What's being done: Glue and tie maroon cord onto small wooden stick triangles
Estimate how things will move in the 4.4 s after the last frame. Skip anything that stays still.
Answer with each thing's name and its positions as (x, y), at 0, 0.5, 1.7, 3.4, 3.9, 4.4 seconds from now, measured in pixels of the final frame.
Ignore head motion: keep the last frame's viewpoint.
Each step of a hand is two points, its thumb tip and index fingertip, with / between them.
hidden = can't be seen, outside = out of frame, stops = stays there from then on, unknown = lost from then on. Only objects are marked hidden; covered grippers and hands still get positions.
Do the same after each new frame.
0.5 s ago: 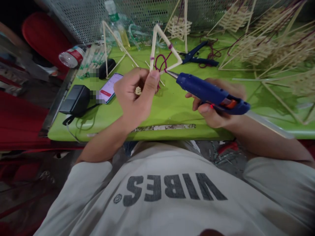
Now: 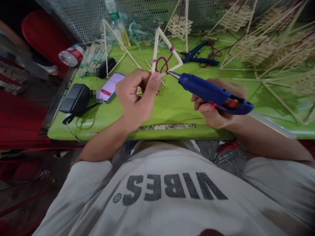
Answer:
blue hot glue gun: hidden (211, 94) (207, 94) hidden hidden (201, 93)
small stick triangle with maroon cord: (164, 56) (164, 56) (163, 57) (151, 49) (158, 54) (164, 58)
left hand: (163, 69)/(154, 92) (165, 67)/(155, 94) (165, 71)/(154, 93) (149, 63)/(146, 80) (150, 63)/(151, 82) (148, 58)/(154, 79)

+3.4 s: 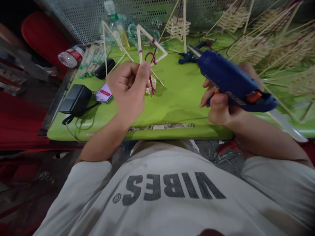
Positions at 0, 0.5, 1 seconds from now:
small stick triangle with maroon cord: (149, 50) (156, 55) (162, 59)
left hand: (147, 64)/(145, 80) (148, 64)/(150, 83) (146, 59)/(153, 80)

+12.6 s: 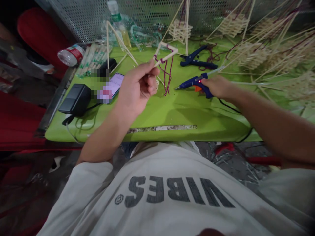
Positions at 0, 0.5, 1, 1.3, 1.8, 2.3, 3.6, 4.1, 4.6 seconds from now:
small stick triangle with maroon cord: (164, 54) (167, 58) (166, 60) (164, 78) (174, 73) (169, 94) (173, 107) (171, 87) (175, 92)
left hand: (148, 43)/(154, 74) (161, 58)/(158, 81) (166, 64)/(160, 86) (174, 84)/(160, 102) (168, 74)/(162, 87) (172, 79)/(170, 82) (177, 97)/(170, 101) (172, 67)/(164, 88) (164, 73)/(168, 84)

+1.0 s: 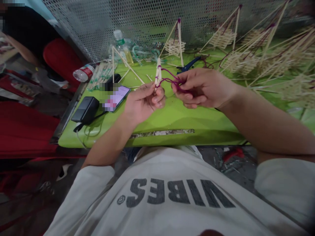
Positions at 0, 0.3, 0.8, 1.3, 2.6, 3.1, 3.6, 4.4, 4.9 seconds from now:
small stick triangle with maroon cord: (159, 74) (156, 89) (165, 85) (164, 102) (169, 112) (165, 95) (171, 99) (174, 109) (176, 109)
left hand: (160, 77)/(155, 95) (163, 94)/(156, 108) (160, 86)/(158, 96) (164, 89)/(164, 91) (172, 103)/(166, 107) (165, 79)/(160, 96) (160, 83)/(164, 93) (180, 97)/(164, 105) (179, 100)/(165, 109)
right hand: (174, 90)/(177, 90) (158, 76)/(163, 83) (155, 81)/(170, 86) (164, 92)/(169, 101) (166, 74)/(166, 76) (181, 99)/(174, 98) (182, 108)/(180, 108) (188, 106)/(191, 99) (196, 99)/(209, 100)

